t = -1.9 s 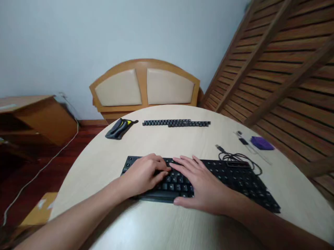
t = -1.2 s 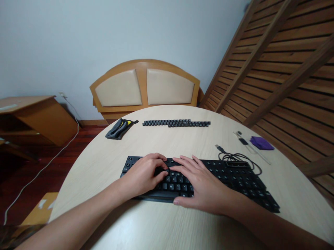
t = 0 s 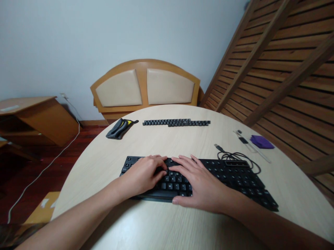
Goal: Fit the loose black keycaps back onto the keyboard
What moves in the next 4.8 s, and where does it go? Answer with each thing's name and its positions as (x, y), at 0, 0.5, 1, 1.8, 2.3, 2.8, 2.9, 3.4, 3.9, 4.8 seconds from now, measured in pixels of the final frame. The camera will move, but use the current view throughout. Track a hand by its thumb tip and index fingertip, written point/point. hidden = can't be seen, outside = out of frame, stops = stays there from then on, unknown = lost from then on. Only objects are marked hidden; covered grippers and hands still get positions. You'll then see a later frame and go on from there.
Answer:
black keycap: (170, 126) (170, 126) (170, 125) (166, 136) (168, 159) (167, 164) (167, 165) (169, 168) (168, 165) (170, 170)
left hand: (164, 171)/(168, 172) (165, 146)/(165, 145) (171, 130)/(168, 124) (169, 137)/(167, 136) (168, 159)/(166, 158) (167, 166)/(170, 164) (168, 168)/(170, 165) (170, 171)/(171, 167) (168, 165)/(171, 165) (167, 171)/(172, 169)
right hand: (174, 204)/(169, 170) (174, 204)/(169, 171) (173, 206)/(169, 170) (174, 206)/(169, 171) (180, 210)/(172, 168) (177, 208)/(171, 167) stops

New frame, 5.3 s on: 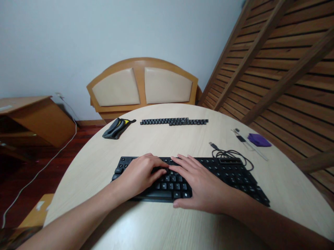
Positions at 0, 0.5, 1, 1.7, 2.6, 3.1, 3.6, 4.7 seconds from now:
left hand: (165, 170)/(169, 168) (164, 172)/(167, 169) (163, 173)/(169, 171) (163, 172)/(167, 170) (165, 171)/(168, 171) (164, 170)/(169, 171) (165, 203)/(165, 154) (165, 207)/(166, 157)
right hand: (174, 209)/(169, 168) (174, 208)/(168, 167) (174, 208)/(168, 168) (174, 208)/(169, 167) (174, 207)/(168, 167) (174, 206)/(169, 167) (171, 174)/(167, 167) (166, 171)/(166, 174)

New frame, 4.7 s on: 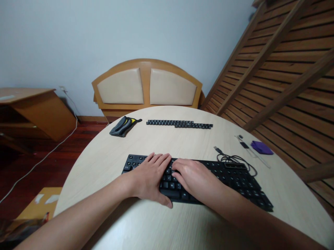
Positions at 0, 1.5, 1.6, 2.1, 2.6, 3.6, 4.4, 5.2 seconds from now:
black keycap: (176, 126) (176, 126) (176, 128) (181, 151) (186, 166) (180, 171) stops
right hand: (173, 171)/(173, 174) (174, 129)/(177, 126) (175, 129)/(177, 128) (182, 153)/(179, 152) (188, 170)/(183, 166) (182, 173)/(179, 170) (181, 173)/(178, 171) (180, 171)/(178, 171)

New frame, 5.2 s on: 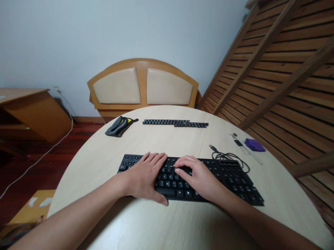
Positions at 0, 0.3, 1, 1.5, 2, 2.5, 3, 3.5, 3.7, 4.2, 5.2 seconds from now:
black keycap: (176, 126) (176, 126) (176, 126) (176, 126) (176, 126) (176, 126) (176, 126) (176, 126) (175, 125) (173, 132) (182, 169)
left hand: (168, 204)/(169, 157) (169, 204)/(168, 157) (168, 203)/(169, 157) (169, 203)/(169, 157) (168, 203)/(169, 157) (168, 203)/(168, 157) (169, 207)/(168, 156) (170, 208)/(169, 157) (169, 205)/(168, 156) (169, 205)/(168, 156) (179, 205)/(177, 161)
right hand: (175, 169)/(173, 169) (175, 169)/(174, 169) (175, 171)/(173, 170) (176, 172)/(173, 170) (175, 171)/(173, 171) (175, 171)/(173, 171) (175, 169)/(173, 169) (178, 131)/(177, 126) (176, 128)/(175, 123) (174, 134)/(174, 133) (183, 170)/(180, 169)

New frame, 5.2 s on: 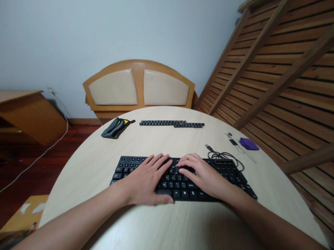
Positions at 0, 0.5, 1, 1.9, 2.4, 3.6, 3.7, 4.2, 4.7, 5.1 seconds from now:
black keyboard: (182, 178) (182, 178) (182, 178) (182, 178) (182, 178) (170, 178) (170, 178) (167, 178) stops
right hand: (179, 170)/(176, 169) (179, 171)/(176, 170) (178, 172)/(175, 170) (178, 172)/(175, 169) (177, 172)/(175, 172) (187, 203)/(178, 160) (187, 203)/(177, 160) (188, 200)/(177, 161) stops

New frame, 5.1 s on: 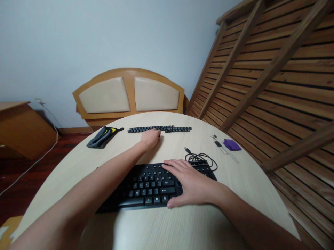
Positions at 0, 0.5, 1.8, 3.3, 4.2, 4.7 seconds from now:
black keycap: (160, 135) (158, 166) (157, 176) stops
left hand: (161, 138)/(159, 136) (159, 168)/(160, 165) (154, 179)/(157, 175) (154, 178)/(156, 176) (153, 181)/(156, 173) (155, 219)/(154, 166)
right hand: (170, 206)/(161, 167) (167, 208)/(161, 165) (165, 210)/(160, 167) (165, 209)/(159, 168) (168, 213)/(160, 169) (159, 181)/(156, 176)

